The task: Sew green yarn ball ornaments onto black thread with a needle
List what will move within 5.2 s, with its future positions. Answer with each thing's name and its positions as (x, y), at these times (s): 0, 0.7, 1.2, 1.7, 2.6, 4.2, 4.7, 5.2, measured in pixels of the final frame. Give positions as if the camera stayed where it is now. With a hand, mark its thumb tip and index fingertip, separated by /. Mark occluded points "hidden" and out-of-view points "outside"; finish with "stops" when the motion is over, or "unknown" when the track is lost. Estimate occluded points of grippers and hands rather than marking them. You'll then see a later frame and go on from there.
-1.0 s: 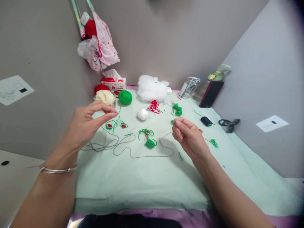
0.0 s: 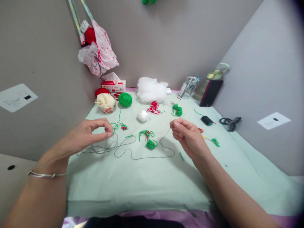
long black thread: (119, 147) (108, 149) (107, 148) (108, 148) (114, 149) (131, 147) (117, 150) (121, 150)
sewing needle: (171, 127) (165, 131) (161, 133) (161, 133) (162, 133) hidden hidden hidden
left hand: (114, 133)/(110, 136) (162, 139)/(163, 142) (157, 134)/(156, 136) (159, 133)/(160, 134) (159, 135)/(159, 137) (124, 119)/(123, 121) unknown
right hand: (173, 122)/(172, 127) (163, 131)/(162, 137) (162, 130)/(158, 130) (162, 132)/(158, 129) (163, 130)/(160, 129) (171, 123)/(169, 124) (170, 141)/(168, 145) (170, 137)/(169, 138)

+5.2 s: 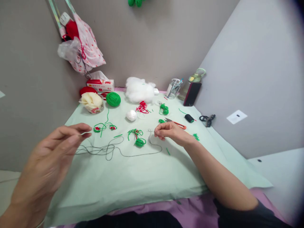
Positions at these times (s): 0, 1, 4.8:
long black thread: (109, 149) (127, 156) (161, 139)
left hand: (86, 133)/(87, 138) (143, 141)/(140, 145) (74, 157)/(72, 161)

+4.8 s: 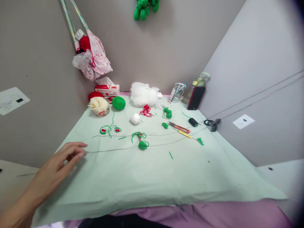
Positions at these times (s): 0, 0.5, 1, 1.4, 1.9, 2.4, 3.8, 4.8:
long black thread: (164, 142) (147, 145) (127, 150) (163, 144) (163, 144) (153, 155) (175, 147) (155, 154)
sewing needle: hidden hidden hidden hidden hidden (136, 137) (139, 136) (144, 131)
left hand: (82, 156)/(80, 160) (122, 141)/(126, 139) (109, 145)/(113, 145) (115, 143)/(115, 147) (116, 133)/(116, 136) (120, 139)/(121, 136) (137, 137)/(139, 140) (137, 135)/(137, 139)

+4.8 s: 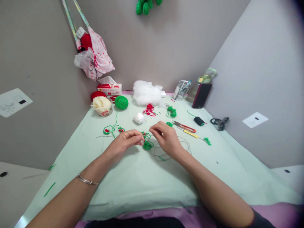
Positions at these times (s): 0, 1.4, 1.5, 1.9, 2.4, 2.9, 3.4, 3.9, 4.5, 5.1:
long black thread: (161, 156) (163, 156) (162, 156) (179, 145) (179, 147) (180, 146) (165, 156) (178, 145) stops
sewing needle: (149, 132) (150, 131) (150, 131) (147, 134) (143, 138) (143, 137) (148, 133) (146, 135) (143, 138) (143, 139)
left hand: (142, 136)/(142, 140) (143, 137)/(141, 141) (143, 136)/(140, 142) (141, 135)/(143, 136) (142, 138)/(139, 141) (138, 131)/(131, 133) (144, 139)/(143, 144) (140, 136)/(143, 137) (143, 139)/(139, 141) (143, 138)/(137, 139)
right hand: (151, 130)/(150, 135) (153, 129)/(152, 134) (152, 130)/(151, 135) (142, 142)/(142, 148) (146, 138)/(144, 142) (145, 139)/(144, 144) (151, 131)/(150, 136) (143, 141)/(142, 146) stops

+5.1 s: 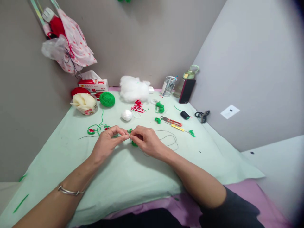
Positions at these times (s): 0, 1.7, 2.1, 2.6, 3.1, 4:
long black thread: (166, 139) (146, 142) (128, 159) (150, 149) (159, 166) (155, 158)
green yarn ball ornament: (134, 143) (134, 143) (136, 143) (121, 125) (107, 112) (125, 121)
sewing needle: (130, 136) hidden hidden hidden hidden (136, 133)
left hand: (130, 135)/(124, 137) (120, 143)/(125, 139) (135, 145)/(139, 142) (126, 129)/(127, 122) (107, 114)/(109, 109) (123, 121)/(126, 116)
right hand: (132, 137)/(131, 142) (179, 97)/(177, 98) (142, 139)/(141, 141) (174, 176)/(175, 178) (162, 150)/(163, 155) (137, 133)/(138, 135)

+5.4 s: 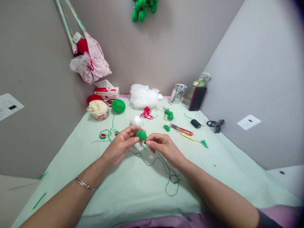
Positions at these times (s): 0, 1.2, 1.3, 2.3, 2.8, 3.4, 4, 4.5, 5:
long black thread: (166, 169) (163, 168) (163, 168) (164, 169) (168, 169) (167, 171) (168, 170) (167, 170) (153, 164)
green yarn ball ornament: (142, 135) (140, 138) (139, 137) (143, 141) (143, 142) (144, 144) (147, 149) stops
sewing needle: (145, 141) (146, 143) (145, 143) hidden hidden (146, 140) (149, 142) (150, 143) (163, 136)
left hand: (142, 137)/(143, 131) (144, 142)/(138, 135) (142, 141)/(137, 134) (145, 145)/(142, 140) (146, 145)/(143, 138) (148, 148)/(144, 140) (150, 155)/(144, 142) (150, 152)/(142, 141) (148, 147)/(151, 142)
right hand: (145, 143)/(146, 145) (146, 145)/(145, 146) (146, 145)/(144, 145) (148, 143)/(147, 138) (151, 141)/(151, 138) (147, 141)/(147, 143) (153, 136)/(153, 138) (149, 142)/(151, 141) (166, 122)/(166, 124)

